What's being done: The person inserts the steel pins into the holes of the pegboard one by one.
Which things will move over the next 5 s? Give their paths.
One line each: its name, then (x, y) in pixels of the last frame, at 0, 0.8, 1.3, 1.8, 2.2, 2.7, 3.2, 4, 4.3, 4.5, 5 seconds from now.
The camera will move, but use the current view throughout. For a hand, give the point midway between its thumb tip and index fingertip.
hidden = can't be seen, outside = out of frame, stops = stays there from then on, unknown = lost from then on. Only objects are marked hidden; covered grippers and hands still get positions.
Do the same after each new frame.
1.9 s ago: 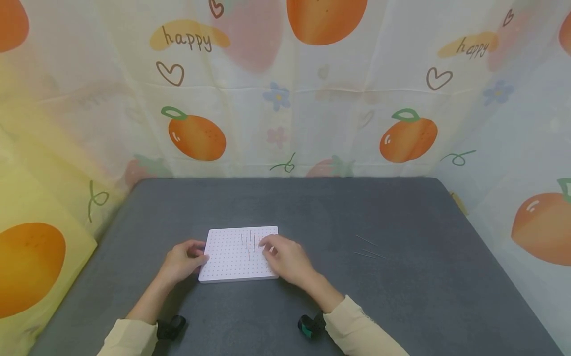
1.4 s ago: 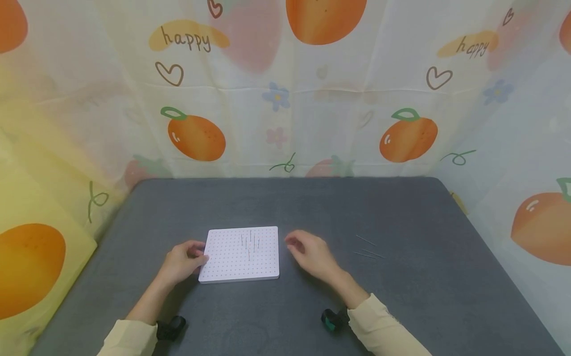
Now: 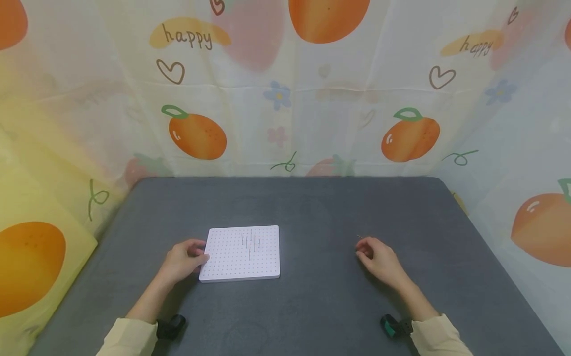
thin steel pin: hidden (365, 256) (365, 253) (360, 244) (343, 239) (321, 239) (299, 241) (274, 246) (266, 249) (262, 250) (258, 250)
right hand: (351, 251) (360, 255) (361, 251) (355, 242) (339, 239) (317, 238) (296, 239) (271, 244) (263, 247) (259, 247) (256, 248)

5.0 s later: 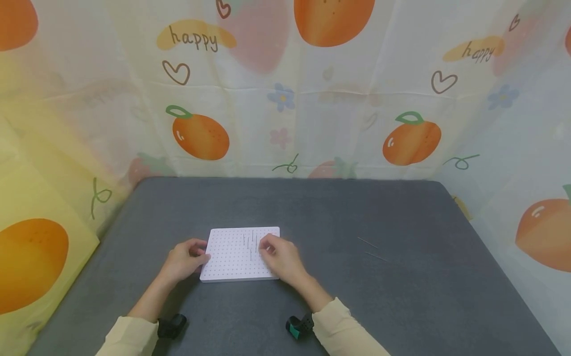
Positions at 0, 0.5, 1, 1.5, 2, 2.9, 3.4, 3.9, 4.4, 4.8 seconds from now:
right hand: (258, 249) (257, 250) (258, 251) (280, 247) (307, 246) (358, 247) (369, 251) stops

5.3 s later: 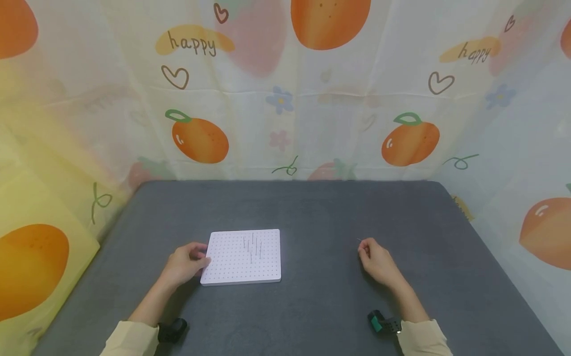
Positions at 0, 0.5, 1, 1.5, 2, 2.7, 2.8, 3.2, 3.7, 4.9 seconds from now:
thin steel pin: (360, 249) (339, 246) (320, 239) (301, 240) (285, 239) (268, 245) stops
right hand: (355, 249) (335, 245) (316, 237) (297, 237) (281, 237) (265, 241) (264, 242) (262, 241) (261, 243) (293, 243)

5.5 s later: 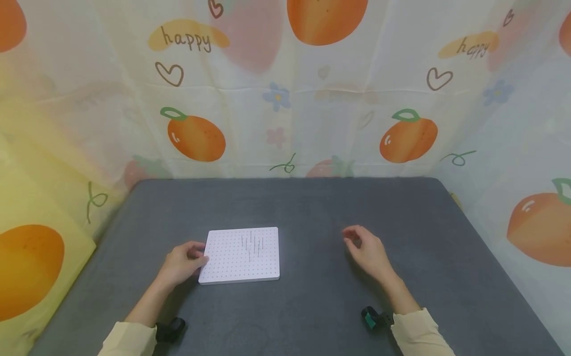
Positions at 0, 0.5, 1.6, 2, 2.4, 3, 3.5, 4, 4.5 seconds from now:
thin steel pin: (365, 240) (365, 240) (365, 241) (362, 237) (338, 232) (302, 236) (284, 241) (273, 245) (269, 248)
right hand: (339, 235) (360, 234) (360, 241) (357, 235) (332, 231) (298, 234) (280, 238) (269, 243) (265, 247)

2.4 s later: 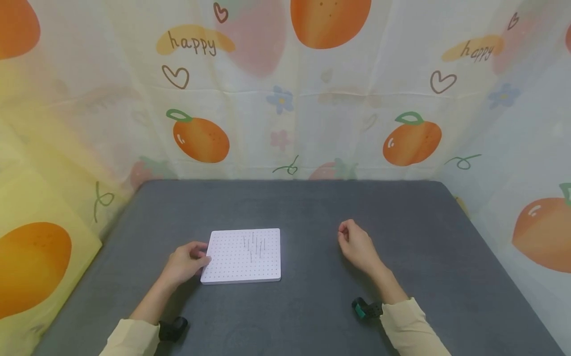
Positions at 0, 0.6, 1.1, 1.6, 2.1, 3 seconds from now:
thin steel pin: (339, 233) (303, 237) (285, 241) (274, 246) (270, 249) (270, 252)
right hand: (334, 233) (299, 236) (281, 239) (270, 244) (267, 248) (268, 252)

